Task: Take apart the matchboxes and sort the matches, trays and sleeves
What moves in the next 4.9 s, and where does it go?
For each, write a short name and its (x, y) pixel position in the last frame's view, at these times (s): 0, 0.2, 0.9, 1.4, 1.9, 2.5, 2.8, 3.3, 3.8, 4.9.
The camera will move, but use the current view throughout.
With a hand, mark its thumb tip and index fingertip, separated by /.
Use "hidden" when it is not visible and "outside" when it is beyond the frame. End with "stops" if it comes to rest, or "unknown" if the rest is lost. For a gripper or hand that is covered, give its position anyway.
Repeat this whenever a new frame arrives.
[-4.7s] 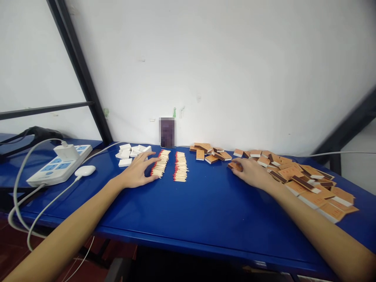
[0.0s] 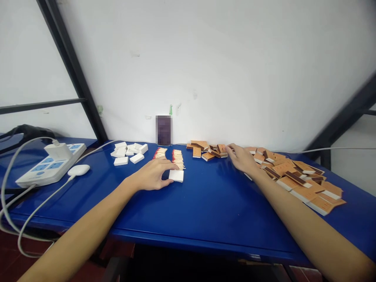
white matchbox tray: (176, 175) (176, 175) (163, 152) (126, 145) hidden hidden hidden hidden hidden hidden
brown matchbox sleeve: hidden hidden hidden (242, 161) (207, 162) (196, 168) (195, 170) (166, 163) (158, 166) (167, 170)
white matchbox tray: hidden hidden hidden hidden hidden (182, 168) (182, 170) (156, 163) (149, 166) (152, 173)
left hand: (172, 180)/(180, 171) (172, 180)/(179, 171) (162, 157)/(161, 150) (127, 147)/(120, 148) (139, 145)/(136, 147) (181, 177)/(179, 170) (180, 176)/(186, 168) (156, 159)/(159, 157) (147, 172)/(152, 163) (144, 177)/(153, 168)
right hand: (228, 147)/(227, 149) (238, 151)/(237, 149) (241, 162)/(236, 155) (240, 160)/(239, 155) (209, 152)/(203, 156) (199, 171)/(190, 160) (201, 170)/(191, 162) (166, 169)/(162, 155) (157, 174)/(152, 161) (172, 176)/(159, 165)

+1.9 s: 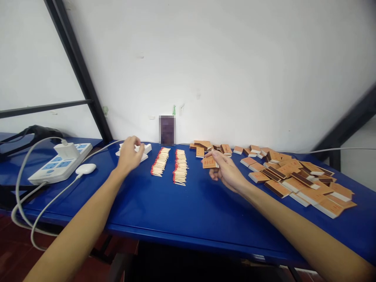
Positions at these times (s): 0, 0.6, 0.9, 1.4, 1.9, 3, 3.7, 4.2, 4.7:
brown matchbox sleeve: (210, 162) (199, 168) (199, 169) (170, 163) (162, 166) (171, 169) (219, 142) hidden hidden
white matchbox tray: hidden (185, 168) (185, 170) (160, 162) (153, 166) (155, 172) stops
left hand: (143, 145)/(140, 146) (184, 177)/(183, 170) (183, 175)/(189, 167) (160, 159)/(163, 157) (151, 171)/(156, 163) (148, 176)/(157, 168) (151, 178)/(158, 168) stops
right hand: (212, 152)/(206, 155) (202, 170)/(194, 160) (205, 170)/(194, 161) (170, 169)/(166, 154) (161, 173)/(156, 161) (175, 175)/(162, 164) (215, 139)/(218, 134) unknown

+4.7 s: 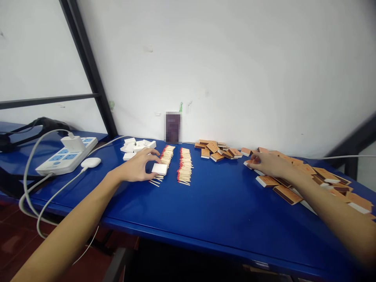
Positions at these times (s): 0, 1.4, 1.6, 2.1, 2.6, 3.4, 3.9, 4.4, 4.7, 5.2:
brown matchbox sleeve: (253, 164) (228, 165) (228, 165) (213, 165) (195, 160) (187, 159) (194, 160) (183, 157) (168, 156) (169, 163)
white matchbox tray: (246, 163) (218, 166) (218, 167) (203, 168) (187, 158) (184, 153) (185, 158) (175, 155) (161, 156) (160, 162)
left hand: (157, 174)/(161, 164) (158, 185)/(163, 156) (160, 180)/(163, 156) (188, 161)/(190, 155) (191, 167)/(192, 154) (192, 161)/(183, 160) (185, 162)/(188, 147) (176, 158)/(179, 151) (161, 158)/(165, 151) (156, 164)/(162, 155)
right hand: (246, 162)/(253, 163) (220, 167)/(219, 159) (218, 168)/(220, 156) (203, 169)/(205, 161) (195, 162)/(195, 155) (196, 168)/(193, 159) (195, 167)/(196, 162) (187, 163)/(185, 158) (172, 161)/(173, 158) (173, 168)/(175, 165)

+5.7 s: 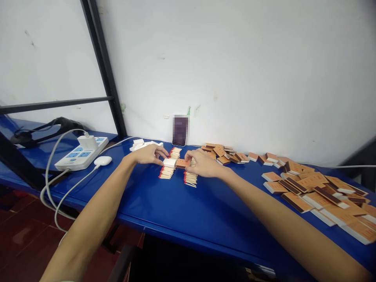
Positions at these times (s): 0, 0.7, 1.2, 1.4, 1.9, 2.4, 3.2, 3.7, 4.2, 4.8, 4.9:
brown matchbox sleeve: (182, 163) (243, 142) (238, 150) (237, 149) (237, 149) (237, 149) (237, 149) hidden hidden hidden hidden
white matchbox tray: (169, 163) (169, 162) (170, 161) (170, 159) (154, 144) (154, 143) hidden hidden hidden hidden hidden
brown matchbox sleeve: (275, 187) (275, 187) (275, 187) (275, 187) (275, 187) (274, 182) (199, 143) (215, 147) (213, 156) (213, 151) (212, 151)
white matchbox tray: hidden hidden hidden hidden hidden (266, 182) (193, 142) (209, 147) (203, 155) (206, 151) (204, 151)
left hand: (164, 165)/(168, 157) (164, 165)/(169, 155) (166, 163)/(169, 154) (166, 162)/(169, 152) (155, 146)/(154, 141) (158, 144)/(157, 141) (176, 149)/(177, 152) (174, 148)/(175, 150) (175, 149)/(176, 151) (197, 142)/(199, 143) (201, 145)/(202, 146)
right hand: (187, 169)/(187, 164) (247, 148)/(249, 145) (240, 145)/(243, 148) (249, 148)/(252, 149) (269, 188)/(261, 179) (273, 185)/(263, 177) (194, 147)/(196, 143) (211, 151)/(212, 146) (208, 161)/(207, 151) (211, 153)/(208, 151) (210, 153)/(206, 151)

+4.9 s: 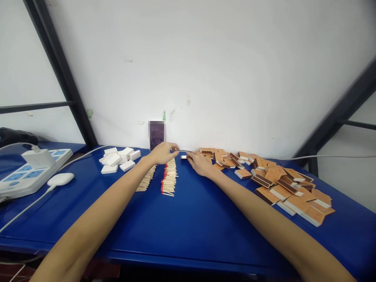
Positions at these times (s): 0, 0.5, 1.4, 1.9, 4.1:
brown matchbox sleeve: (189, 157) (187, 158) (236, 158) hidden hidden
white matchbox tray: (183, 157) (181, 157) (183, 147) (123, 146) hidden
left hand: (178, 152)/(180, 152) (182, 160)/(183, 158) (180, 150)/(181, 147) (122, 149)/(120, 144) (128, 148)/(127, 151)
right hand: (188, 159)/(185, 157) (189, 160)/(185, 159) (246, 166)/(245, 170) (259, 205)/(256, 202) (236, 164)/(229, 155)

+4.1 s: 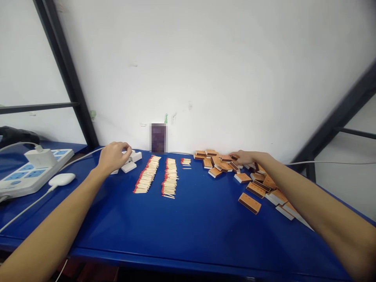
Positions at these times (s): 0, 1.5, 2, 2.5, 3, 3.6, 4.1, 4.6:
brown matchbox: hidden hidden (234, 166) (232, 162) (225, 154) hidden hidden hidden
left hand: (130, 148)/(129, 151) (134, 152)/(133, 156) (135, 153)/(134, 157) (136, 154)/(135, 158) (137, 154)/(136, 157) (142, 153)/(141, 157) (160, 147)/(160, 151) (160, 154)/(160, 158)

